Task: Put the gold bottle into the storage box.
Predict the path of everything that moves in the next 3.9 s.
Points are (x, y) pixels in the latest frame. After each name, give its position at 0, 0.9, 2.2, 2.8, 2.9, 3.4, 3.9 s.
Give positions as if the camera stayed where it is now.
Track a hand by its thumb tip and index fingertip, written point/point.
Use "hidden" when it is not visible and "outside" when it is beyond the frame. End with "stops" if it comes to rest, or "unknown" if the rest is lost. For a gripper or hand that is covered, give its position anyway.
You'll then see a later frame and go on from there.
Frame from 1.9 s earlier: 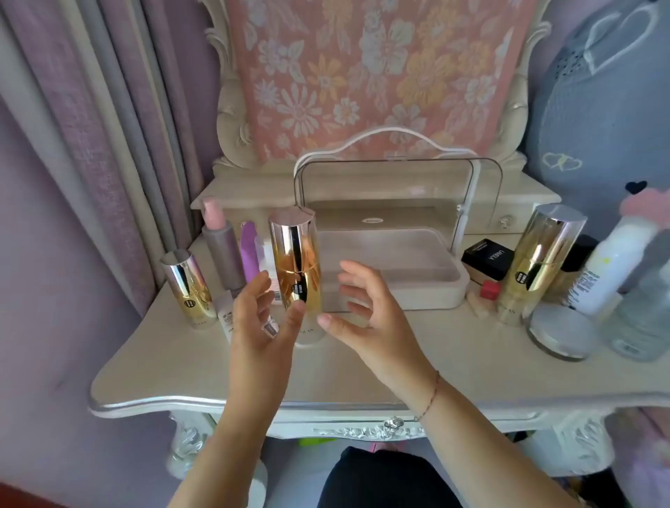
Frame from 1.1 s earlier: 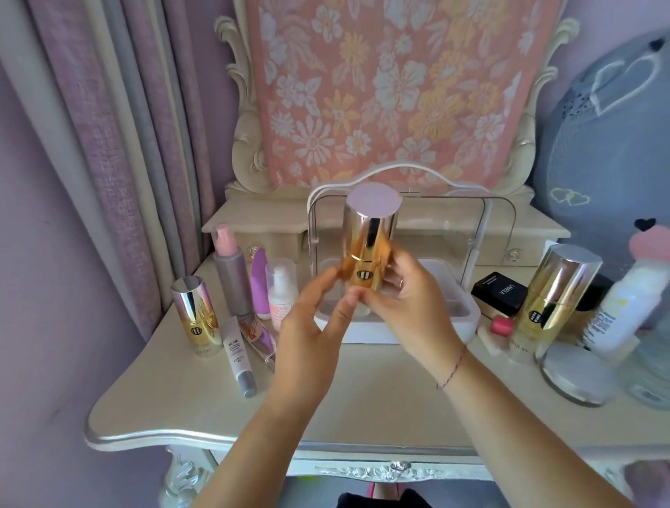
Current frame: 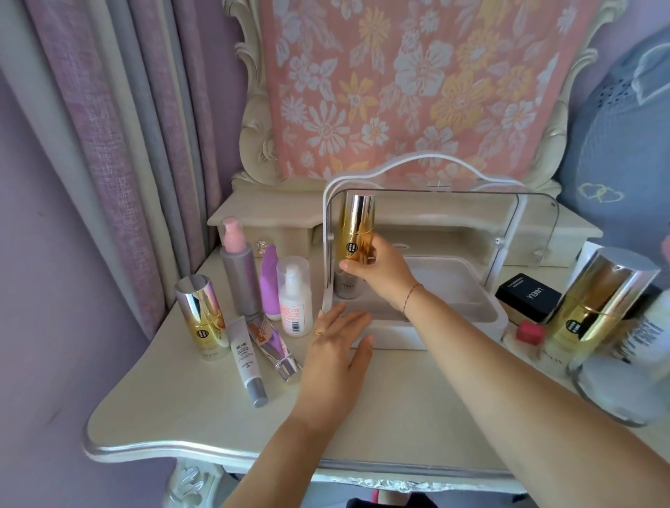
tall gold bottle: (588, 312) (614, 321) (439, 262) (374, 254) (373, 254) (375, 260) (375, 260)
short gold bottle: (204, 317) (204, 317) (204, 317) (204, 317) (204, 317) (204, 317) (233, 311)
left hand: (368, 332)/(370, 313) (385, 349)/(379, 320) (384, 358)/(377, 322) (385, 357)/(376, 323) (382, 353)/(375, 318) (216, 327)/(171, 312) (256, 334)/(239, 314)
right hand: (338, 260)/(350, 241) (572, 335)/(609, 325) (397, 276)/(415, 247) (367, 258)/(379, 237) (366, 258)/(378, 236) (390, 273)/(409, 250) (387, 288)/(395, 263)

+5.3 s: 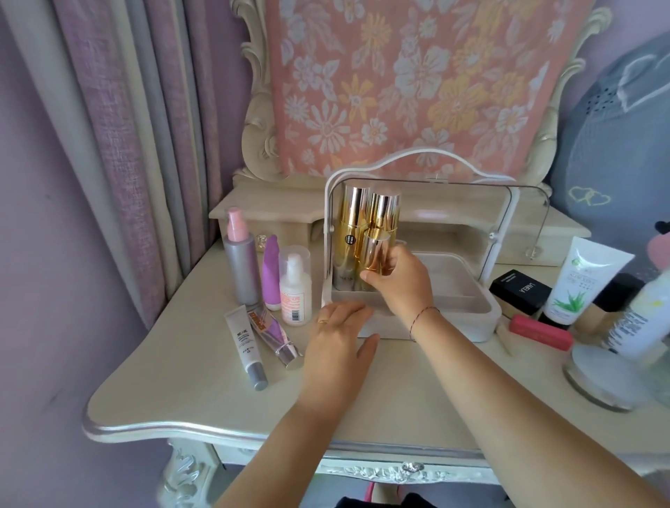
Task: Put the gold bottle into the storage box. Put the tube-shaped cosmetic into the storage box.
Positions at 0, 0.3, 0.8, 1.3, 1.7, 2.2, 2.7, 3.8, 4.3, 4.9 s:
short gold bottle: (375, 257) (372, 260) (373, 276) stops
slim white tube with gray cap: (246, 347) (246, 347) (241, 336) (229, 327) (352, 298) (348, 245) (339, 253) stops
shiny silver tube: (274, 336) (274, 336) (274, 336) (274, 336) (274, 336) (274, 336) (274, 336) (250, 345) (328, 303) (371, 244)
left hand: (371, 337)/(368, 311) (361, 333)/(357, 310) (264, 340)/(225, 332) (226, 332)/(242, 328) (341, 320)/(346, 310) (358, 332)/(352, 310) (356, 332)/(352, 312) (238, 357)/(246, 352) (308, 337)/(316, 325) (356, 344)/(345, 309)
right hand: (360, 269)/(376, 259) (361, 270)/(379, 260) (369, 307)/(375, 300) (349, 317)/(348, 311) (343, 296)/(338, 291) (343, 244)/(345, 236) (349, 244)/(346, 240) (355, 331)/(357, 321) (330, 301)/(324, 300) (371, 240)/(375, 247)

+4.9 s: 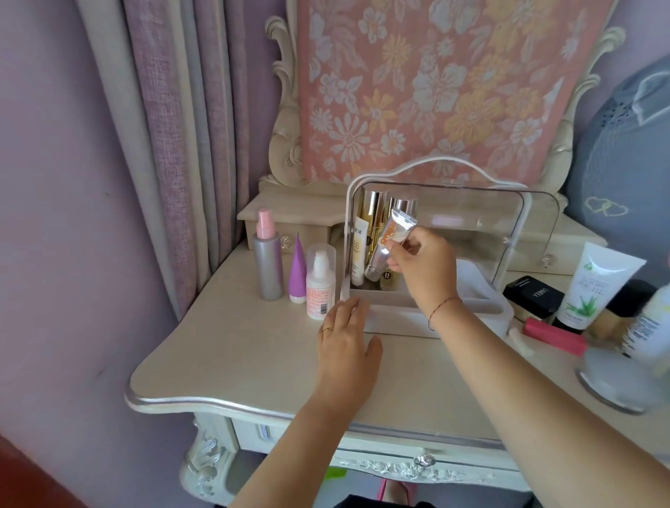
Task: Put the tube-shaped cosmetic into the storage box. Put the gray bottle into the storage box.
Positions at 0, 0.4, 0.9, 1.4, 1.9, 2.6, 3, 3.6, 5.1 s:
short gold bottle: (389, 274) (389, 274) (389, 274) (396, 259) stops
shiny silver tube: (388, 244) (373, 255) stops
gray bottle with pink cap: (268, 259) (268, 259) (268, 259) (268, 259) (268, 259) (268, 259) (268, 259) (268, 259) (430, 252)
left hand: (373, 336)/(363, 305) (370, 343)/(363, 305) (371, 339)/(362, 303) (371, 341)/(363, 304) (371, 339)/(363, 303) (370, 338)/(362, 301) (349, 323)/(352, 300) (273, 263)/(246, 260) (405, 331)/(405, 309)
right hand: (389, 241)/(392, 247) (381, 257)/(385, 258) (401, 266)/(410, 264) (388, 270)/(394, 270) (380, 273)/(389, 279) (381, 273)/(394, 276) (404, 301)/(419, 286) (402, 316)/(413, 302) (422, 266)/(434, 246)

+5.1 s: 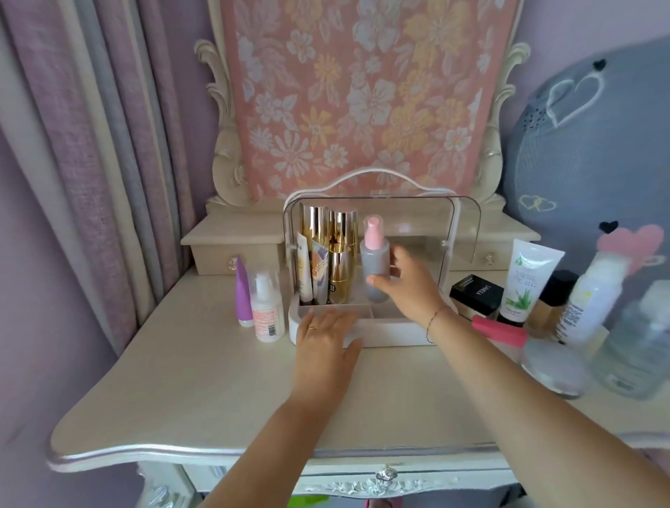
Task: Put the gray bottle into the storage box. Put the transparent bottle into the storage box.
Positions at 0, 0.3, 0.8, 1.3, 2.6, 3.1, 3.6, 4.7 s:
transparent bottle: (639, 344) (639, 344) (639, 344) (639, 344) outside outside (475, 293) (416, 253)
left hand: (355, 343)/(354, 320) (356, 337)/(356, 318) (354, 339)/(356, 317) (355, 343)/(358, 318) (435, 358)/(423, 321) (435, 358)/(425, 321) (472, 346)/(448, 291) (397, 276)/(393, 260)
right hand: (366, 275)/(377, 254) (360, 272)/(372, 259) (363, 275)/(369, 265) (365, 272)/(376, 257) (639, 320)/outside (614, 337)/(663, 327) (433, 320)/(464, 279) (411, 274)/(429, 256)

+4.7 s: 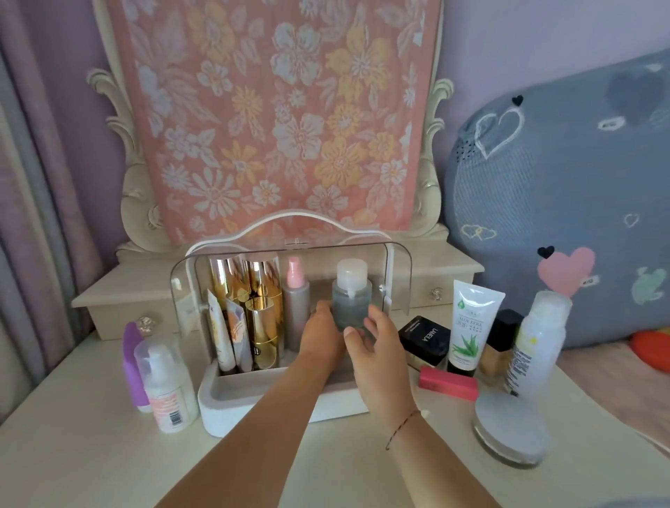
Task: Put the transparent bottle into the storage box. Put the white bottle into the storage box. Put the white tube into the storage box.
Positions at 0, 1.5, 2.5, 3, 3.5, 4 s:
transparent bottle: (352, 302) (338, 310) stops
white spray bottle: (536, 346) (377, 356) (305, 312) (303, 314) (289, 330) (289, 330)
left hand: (338, 325)/(333, 306) (324, 395)/(318, 383) (310, 402)/(304, 390) stops
right hand: (348, 327)/(368, 302) (355, 365)/(372, 327) (327, 332)/(332, 340) (324, 331)/(327, 337) (397, 326)/(412, 328) (477, 299)/(479, 302)

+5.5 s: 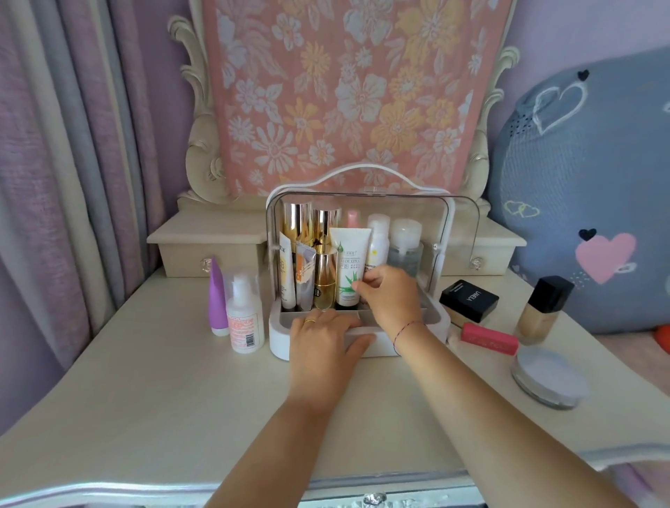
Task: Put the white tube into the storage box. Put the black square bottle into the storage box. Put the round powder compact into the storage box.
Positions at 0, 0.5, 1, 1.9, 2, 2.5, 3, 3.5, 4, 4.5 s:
square foundation bottle with black cap: (543, 310) (543, 310) (546, 306) (394, 265) (386, 264) (377, 279) stops
round silver powder compact: (550, 377) (550, 377) (550, 377) (550, 377) (550, 377) (550, 377) (550, 377) (550, 375) (492, 329) (407, 282)
right hand: (353, 280)/(358, 282) (386, 284)/(392, 278) (528, 296)/(569, 270) (372, 271)/(401, 266) (367, 265)/(395, 263) (358, 278)/(390, 276) (450, 324)/(471, 301) (519, 389)/(543, 364) (470, 354)/(500, 294) (403, 305)/(411, 256)

